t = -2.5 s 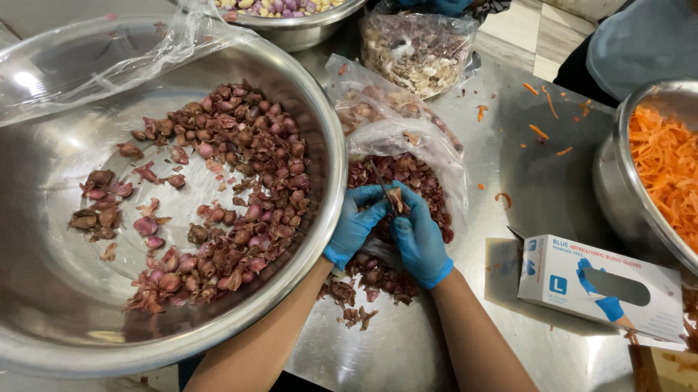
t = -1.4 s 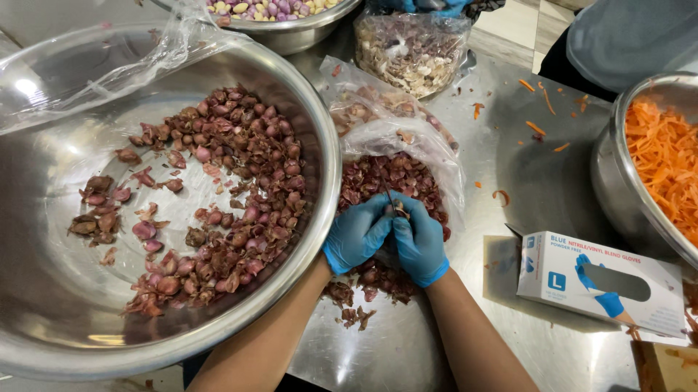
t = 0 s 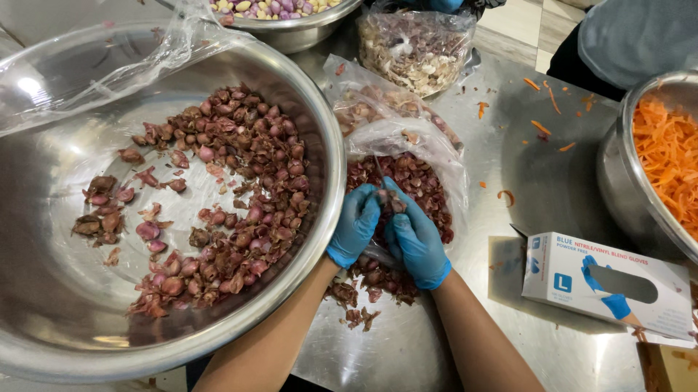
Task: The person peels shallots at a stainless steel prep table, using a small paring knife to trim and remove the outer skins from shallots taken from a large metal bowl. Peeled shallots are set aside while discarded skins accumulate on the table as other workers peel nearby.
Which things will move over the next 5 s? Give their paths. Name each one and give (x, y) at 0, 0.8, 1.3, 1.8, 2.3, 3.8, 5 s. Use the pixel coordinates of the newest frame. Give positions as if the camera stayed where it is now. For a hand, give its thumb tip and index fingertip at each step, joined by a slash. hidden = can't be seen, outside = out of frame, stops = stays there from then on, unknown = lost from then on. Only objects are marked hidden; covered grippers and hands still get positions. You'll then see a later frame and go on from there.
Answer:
small paring knife: (385, 187) (389, 187) (397, 191) (394, 204) (383, 203) (417, 176) (389, 192)
left hand: (381, 196)/(384, 205) (390, 202)/(395, 206) (383, 196)/(391, 195) (384, 201)/(386, 202) (383, 211)/(387, 205) (388, 208)/(391, 192) (382, 201)/(381, 189)
right hand: (395, 214)/(391, 183) (402, 211)/(394, 199) (412, 204)/(398, 213) (406, 221)/(397, 181) (403, 225)/(390, 191) (422, 196)/(415, 176) (397, 212)/(390, 181)

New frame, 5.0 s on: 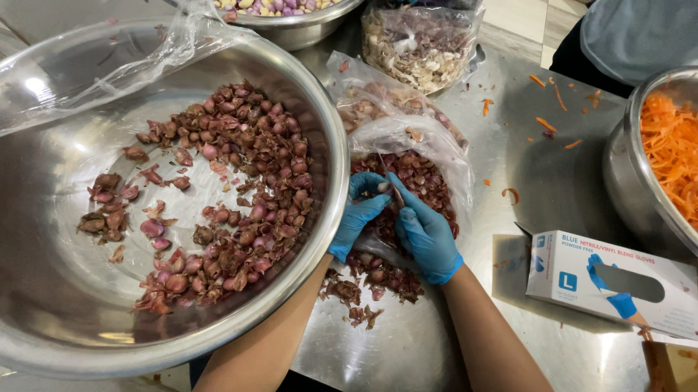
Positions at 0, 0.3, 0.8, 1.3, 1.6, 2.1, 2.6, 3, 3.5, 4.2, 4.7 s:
small paring knife: (393, 189) (392, 188) (408, 187) (443, 178) (415, 192) (417, 195) (416, 197) (448, 184) (406, 208) (396, 221) (445, 193)
small purple shallot: (384, 188) (382, 186) (394, 198) (424, 198) (406, 205) (402, 212) (400, 214) (394, 209) (377, 191) (382, 193) (424, 200)
left hand: (386, 199)/(384, 187) (386, 193)/(384, 183) (396, 205)/(397, 192) (391, 200)/(397, 196) (397, 212)/(398, 203) (398, 207)/(401, 212) (404, 219)/(399, 221) (395, 206)/(397, 226) (375, 186)/(385, 193) (379, 192)/(389, 196) (402, 204)/(403, 209)
right hand: (401, 210)/(393, 178) (400, 213)/(395, 179) (398, 212)/(412, 183) (423, 201)/(419, 199) (405, 214)/(403, 210) (408, 213)/(400, 220) (406, 216)/(400, 228) (423, 199)/(416, 200) (400, 210)/(404, 192) (396, 224)/(393, 204) (431, 201)/(418, 200)

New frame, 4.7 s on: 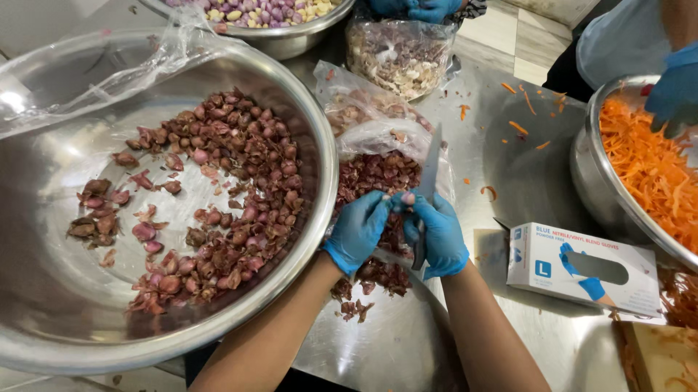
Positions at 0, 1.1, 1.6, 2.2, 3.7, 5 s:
small paring knife: (428, 191) outside (402, 219) (388, 200) (400, 194) (385, 197)
small purple shallot: hidden (377, 184) (393, 200) (389, 204) (388, 212) (381, 195)
left hand: (388, 202)/(389, 207) (381, 188)/(379, 177) (388, 203)/(390, 196) (386, 208)/(388, 194) (384, 217)/(389, 198) (378, 199)/(380, 190)
right hand: (414, 198)/(403, 198) outside (417, 227)/(407, 204) (393, 222)/(399, 189) (408, 208)/(397, 211) (390, 216)/(390, 180)

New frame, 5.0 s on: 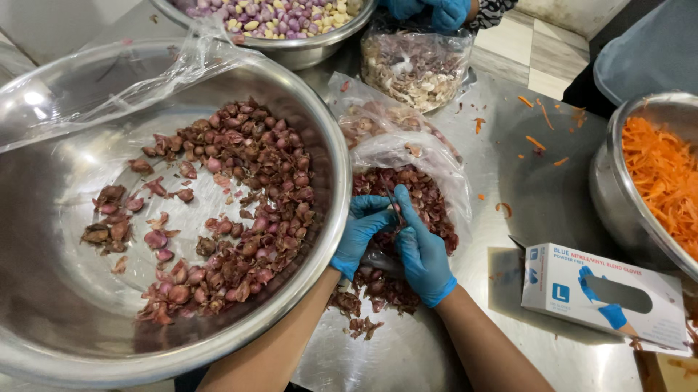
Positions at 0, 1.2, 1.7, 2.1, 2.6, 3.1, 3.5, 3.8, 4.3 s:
small paring knife: (397, 212) (401, 210) (392, 211) (395, 208) (402, 200) (405, 203) (411, 200) (392, 202) (397, 200)
left hand: (390, 213)/(392, 204) (391, 215)/(391, 202) (391, 214)/(389, 203) (389, 214)/(387, 201) (388, 213)/(391, 199) (388, 214)/(384, 192) (387, 208)/(386, 189) (388, 213)/(389, 197) (387, 204)/(385, 191)
right hand: (402, 232)/(402, 195) (408, 225)/(404, 194) (401, 228)/(400, 196) (399, 231)/(400, 195) (412, 223)/(400, 200) (416, 221)/(403, 203) (416, 218)/(413, 189) (401, 225)/(399, 192) (405, 222)/(401, 193)

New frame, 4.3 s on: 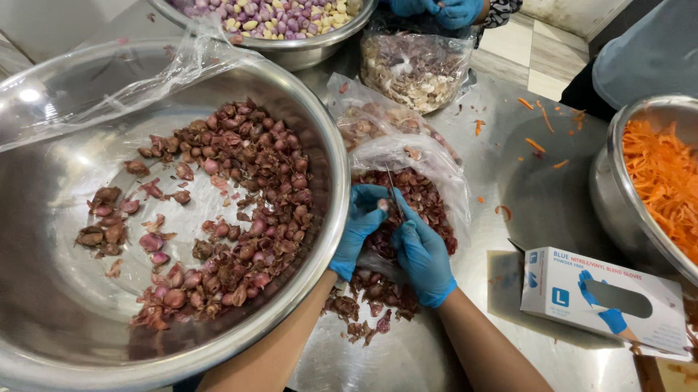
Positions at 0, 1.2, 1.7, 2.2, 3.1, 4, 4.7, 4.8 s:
small paring knife: (396, 203) (385, 207) (399, 207) (377, 209) (398, 208) (410, 201) (395, 218) (398, 204)
small purple shallot: (383, 205) (384, 210) (385, 205) (382, 213) (382, 213) (378, 208) (387, 218) (389, 218)
left hand: (386, 207)/(384, 194) (386, 218)/(385, 205) (384, 212)/(386, 196) (385, 220)/(380, 202) (385, 214)/(383, 200) (379, 212)/(376, 205) (386, 224)/(381, 213) (390, 220)/(385, 211)
right hand: (403, 225)/(400, 196) (396, 235)/(398, 202) (403, 228)/(405, 195) (394, 236)/(394, 200) (407, 228)/(394, 209) (418, 220)/(406, 198) (399, 229)/(396, 198) (405, 227)/(397, 202)

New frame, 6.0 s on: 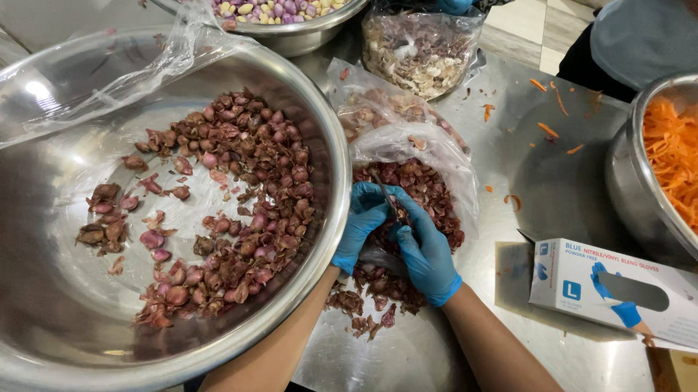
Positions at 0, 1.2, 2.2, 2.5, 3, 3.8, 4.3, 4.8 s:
small paring knife: (389, 203) (421, 187) (418, 169) (414, 168) (417, 171) (417, 174) (414, 175) (408, 216)
handful of unpeeled shallots: (103, 222) (103, 222) (106, 230) (107, 232) (217, 191) (301, 225) (357, 248) (392, 206)
right hand: (401, 231)/(401, 195) (423, 210)/(420, 187) (412, 196)/(409, 195) (410, 196)/(403, 185) (410, 197)/(409, 199) (411, 203)/(405, 183) (412, 205)/(405, 183) (397, 227)/(407, 200)

